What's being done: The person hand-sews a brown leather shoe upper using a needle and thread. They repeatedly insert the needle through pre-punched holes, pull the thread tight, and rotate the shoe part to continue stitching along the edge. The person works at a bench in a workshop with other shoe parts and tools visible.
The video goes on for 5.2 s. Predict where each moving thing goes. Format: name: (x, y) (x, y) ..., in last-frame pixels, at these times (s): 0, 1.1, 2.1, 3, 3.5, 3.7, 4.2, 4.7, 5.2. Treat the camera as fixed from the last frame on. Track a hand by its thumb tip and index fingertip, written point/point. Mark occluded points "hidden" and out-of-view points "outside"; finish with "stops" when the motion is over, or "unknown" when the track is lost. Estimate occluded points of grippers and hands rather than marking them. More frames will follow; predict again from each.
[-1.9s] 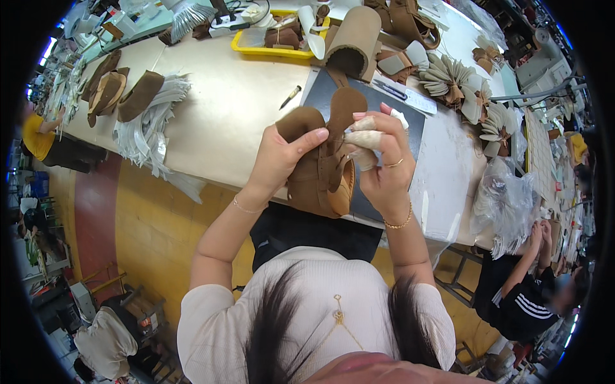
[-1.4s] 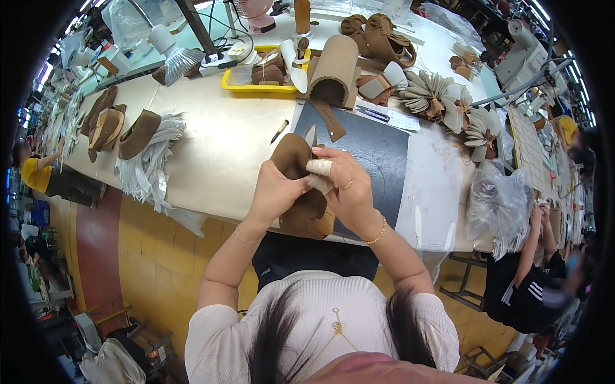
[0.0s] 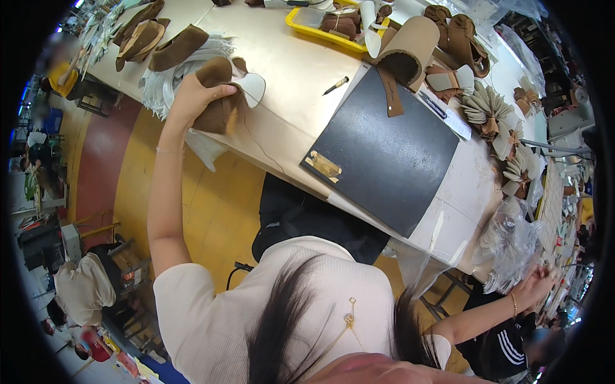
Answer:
brown leather shoe upper: (223, 96) (332, 144) (349, 162) (341, 188) (295, 179) (251, 158) (239, 151) (256, 160) (319, 187)
sewing needle with brown thread: (538, 274) (353, 134) hidden hidden (544, 192) (560, 247) (541, 236) (495, 214) (358, 165)
left hand: (233, 88)/(227, 77) (344, 121)/(342, 112) (368, 148)/(369, 142) (365, 188)/(367, 173) (278, 188)/(276, 155) (243, 166)/(246, 135) (231, 146)/(233, 133) (280, 150)/(285, 136) (341, 196)/(343, 167)
right hand: (553, 268)/(557, 260) (367, 170)/(362, 141) (372, 168)/(412, 137) (370, 171)/(372, 165) (559, 190)/(558, 182) (568, 251)/(568, 250) (531, 285)/(532, 285) (548, 185)/(552, 177) (383, 155)/(367, 149)

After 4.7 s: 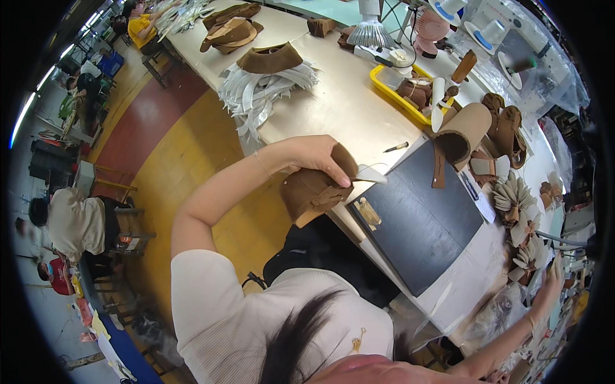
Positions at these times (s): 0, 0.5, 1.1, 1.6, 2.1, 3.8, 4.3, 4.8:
brown leather shoe upper: (319, 187) (372, 226) (376, 239) (375, 236) (375, 222) (302, 124) (363, 134) (417, 188)
sewing needle with brown thread: (499, 285) (409, 216) (409, 235) (404, 233) hidden hidden (528, 324) (433, 180)
left hand: (344, 185)/(349, 176) (389, 237)/(393, 216) (396, 248)/(406, 230) (399, 240)/(407, 227) (413, 207)/(413, 202) (319, 111)/(312, 106) (358, 92)/(364, 96) (427, 164)/(431, 161)
right hand: (550, 274)/(556, 267) (428, 214)/(421, 205) (427, 230)/(417, 222) (418, 229)/(414, 218) (425, 213)/(424, 207) unknown

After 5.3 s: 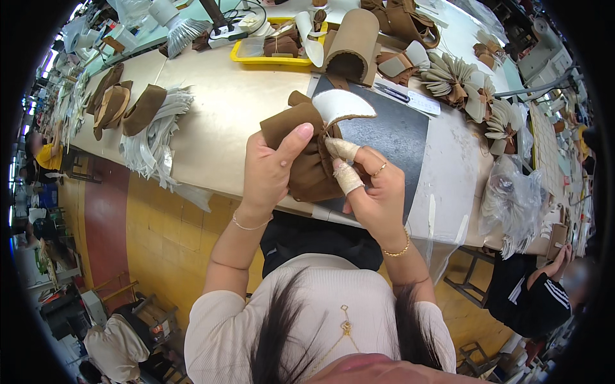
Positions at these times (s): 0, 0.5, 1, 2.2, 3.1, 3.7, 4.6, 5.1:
brown leather shoe upper: (309, 152) (315, 156) (337, 137) (331, 184) (211, 171) (273, 168) (322, 206) (326, 206)
sewing needle with brown thread: (326, 136) (331, 140) hidden hidden (575, 249) (481, 136) hidden hidden
left hand: (307, 127)/(314, 117) (317, 135)/(319, 124) (338, 159)/(343, 141) (338, 190)/(336, 172) (191, 169)/(191, 156) (270, 164)/(270, 141) (321, 168)/(332, 158) (334, 164)/(340, 158)
right hand: (340, 166)/(333, 147) (341, 166)/(339, 152) (358, 149)/(384, 128) (452, 113)/(447, 106) (579, 242)/(580, 243) (487, 134)/(488, 119) (368, 177)/(358, 168) (366, 156)/(367, 124)

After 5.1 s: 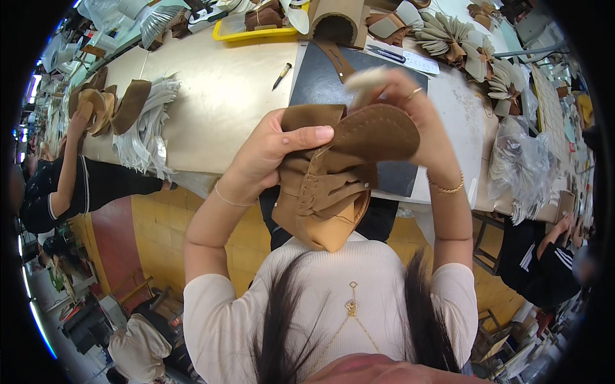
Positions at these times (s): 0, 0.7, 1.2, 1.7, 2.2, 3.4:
brown leather shoe upper: (325, 175) (326, 125) (318, 130) (246, 126) (162, 125) (264, 125)
sewing needle with brown thread: hidden hidden hidden (546, 157) (562, 223) outside
left hand: (328, 128)/(335, 121) (313, 89)/(316, 83) (327, 111)/(319, 80) (223, 104)/(211, 88) (154, 101)/(139, 94) (234, 102)/(222, 82)
right hand: (362, 116)/(360, 81) (370, 98)/(380, 73) (318, 118)/(316, 109) (569, 178)/(568, 168) (574, 231)/(571, 240) outside

